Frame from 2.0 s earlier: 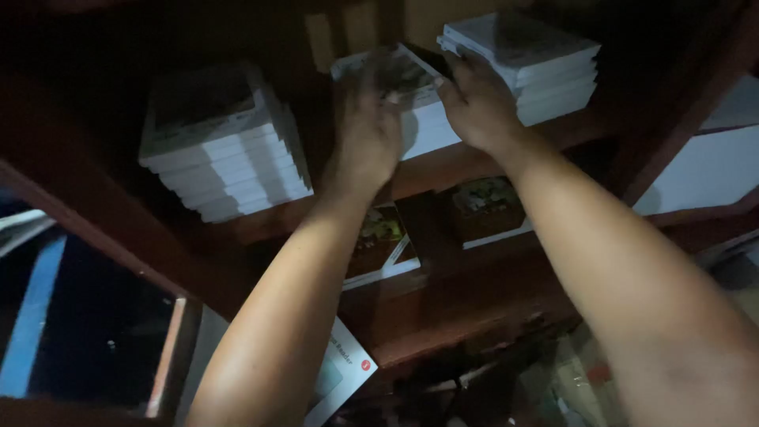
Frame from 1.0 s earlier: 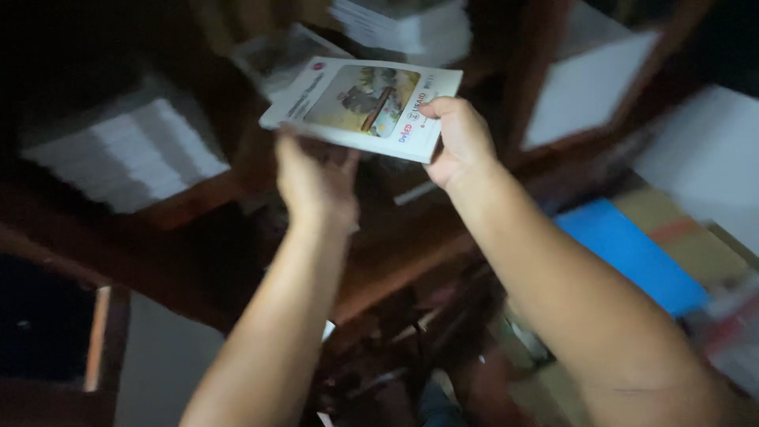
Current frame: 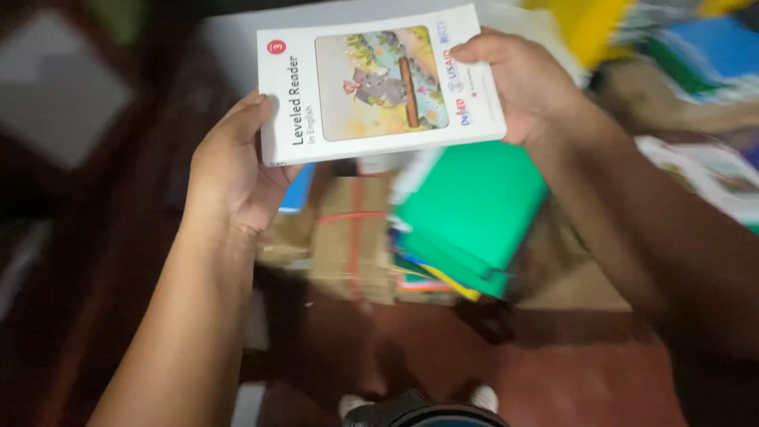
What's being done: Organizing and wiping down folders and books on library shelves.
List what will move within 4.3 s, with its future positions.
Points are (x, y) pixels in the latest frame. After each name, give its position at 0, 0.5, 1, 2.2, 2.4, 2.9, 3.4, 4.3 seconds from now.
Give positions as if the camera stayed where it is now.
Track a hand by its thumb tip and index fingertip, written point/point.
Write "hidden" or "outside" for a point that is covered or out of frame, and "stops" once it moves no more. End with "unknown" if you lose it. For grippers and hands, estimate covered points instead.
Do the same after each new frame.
white reader with elephant cover: (379, 85) (690, 104) (724, 180) (643, 165) (647, 157) (600, 175) stops
left hand: (261, 108)/(286, 86) (584, 73)/(583, 64) (662, 121)/(663, 115) (701, 163)/(693, 145) (737, 145)/(730, 128) outside outside (708, 30)/(690, 21)
right hand: (468, 63)/(430, 45) outside outside (703, 205)/(709, 173) outside outside outside outside

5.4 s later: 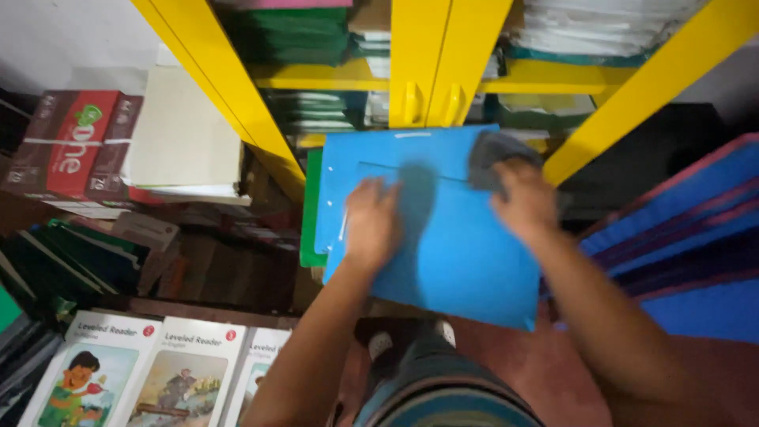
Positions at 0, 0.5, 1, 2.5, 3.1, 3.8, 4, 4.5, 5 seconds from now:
blue folder with tabs: (441, 247) (406, 240) (405, 247) (391, 206) (411, 216) (414, 222) (383, 245) (372, 268) (447, 332)
dark gray cloth: (500, 161) (482, 202) (447, 169) (414, 248) (355, 211) (349, 231) (389, 190) (499, 164) (499, 164)
left hand: (391, 211)/(400, 184) (407, 206)/(399, 184) (391, 212)/(382, 191) (366, 254)/(377, 251) (324, 256)/(327, 256) (317, 259)/(311, 243) (299, 277)/(289, 257) (277, 313)/(267, 294) outside/(331, 380)
right hand: (495, 196)/(497, 165) (488, 247)/(483, 221) (424, 206)/(429, 180) (415, 290)/(400, 257) (354, 253)/(341, 223) (345, 268)/(336, 239) (388, 226)/(379, 201) (480, 239)/(486, 227) (564, 299)/(537, 276)

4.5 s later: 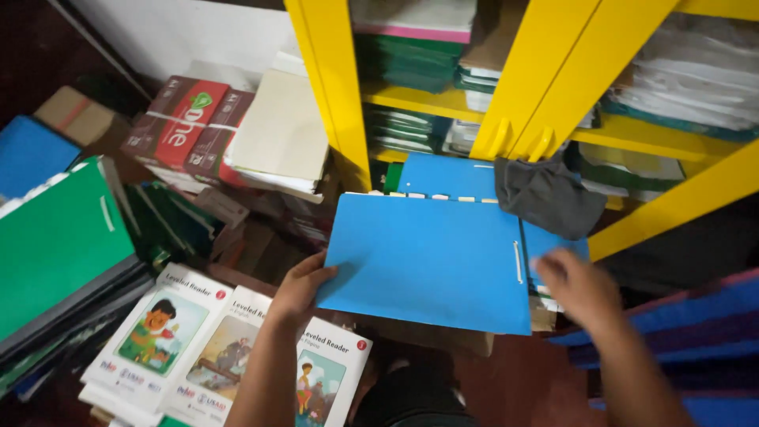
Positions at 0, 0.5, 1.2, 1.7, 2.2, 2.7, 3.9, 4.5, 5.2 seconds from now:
blue folder with tabs: (427, 261) (485, 343) outside outside outside outside outside outside outside
left hand: (336, 268)/(330, 252) (368, 386)/(369, 335) outside outside outside outside outside outside outside
right hand: (537, 268)/(544, 262) (607, 345)/(584, 319) (386, 371)/(356, 321) outside outside outside outside outside outside

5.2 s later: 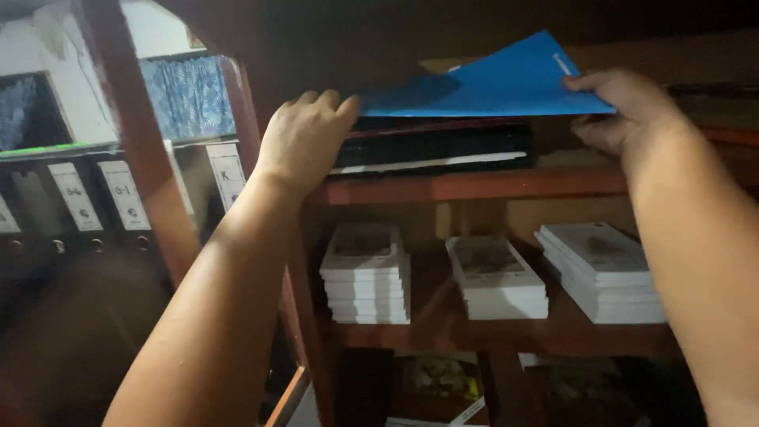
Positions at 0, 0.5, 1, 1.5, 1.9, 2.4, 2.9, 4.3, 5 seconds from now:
blue folder with tabs: (492, 89) (452, 90) (420, 104) (410, 109) (408, 110) hidden hidden hidden hidden
small stack of white readers: (363, 253) (363, 253) (363, 253) (363, 253) (363, 253) (363, 253) (371, 247) (431, 264) outside
left hand: (331, 120)/(342, 106) (318, 119)/(323, 105) (330, 125)/(351, 94) (369, 139)/(346, 105) (374, 143)/(334, 100) (380, 239)/(376, 235) (342, 236)/(338, 250) (346, 273)/(375, 291) outside
right hand: (575, 83)/(580, 86) (602, 42)/(596, 31) (481, 117)/(485, 76) (466, 125)/(473, 88) (468, 127)/(463, 94) (403, 254)/(392, 233) (397, 238)/(402, 247) (481, 263)/(494, 265) outside

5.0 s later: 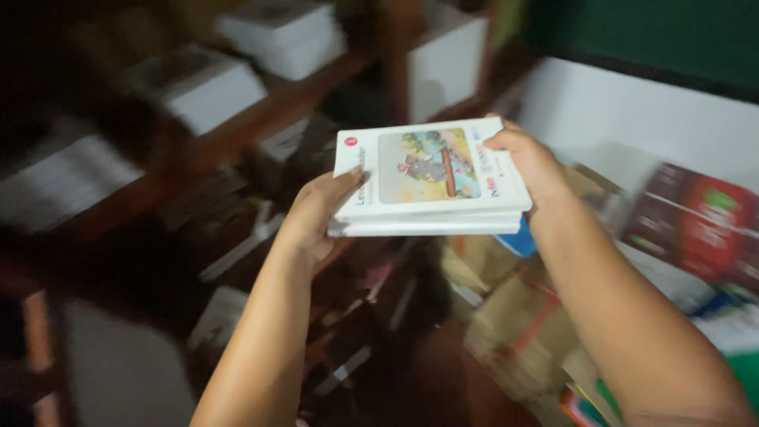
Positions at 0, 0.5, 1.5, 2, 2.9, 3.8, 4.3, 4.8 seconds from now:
small stack of white readers: (427, 176) (645, 285) outside outside outside outside stops
left hand: (357, 170)/(358, 175) (568, 250)/(556, 246) outside outside outside outside outside outside
right hand: (489, 146)/(489, 116) outside outside outside outside outside outside outside

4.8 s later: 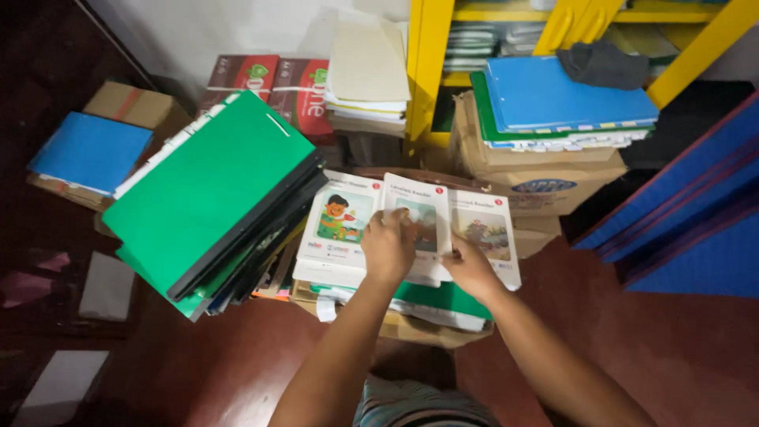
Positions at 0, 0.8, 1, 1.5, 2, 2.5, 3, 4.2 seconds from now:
white reader with teal picture: (413, 225) (323, 237) (315, 231) (303, 226) (289, 223) (290, 213) (294, 214) (339, 197)
stack of green and black folders: (216, 199) (216, 199) (216, 199) (216, 199) (216, 199) (189, 190) (174, 198) (210, 169)
left hand: (409, 229)/(405, 211) (324, 238)/(309, 222) (345, 244)/(324, 208) (332, 245)/(329, 218) (291, 210)/(277, 181) (253, 193)/(259, 165) (256, 204)/(255, 169) (428, 240)/(421, 200)
right hand: (440, 261)/(443, 235) (349, 256)/(357, 228) (348, 259)/(359, 229) (354, 259)/(361, 230) (339, 251)/(333, 224) (278, 270)/(279, 220) (281, 262)/(286, 218) (462, 221)/(473, 205)

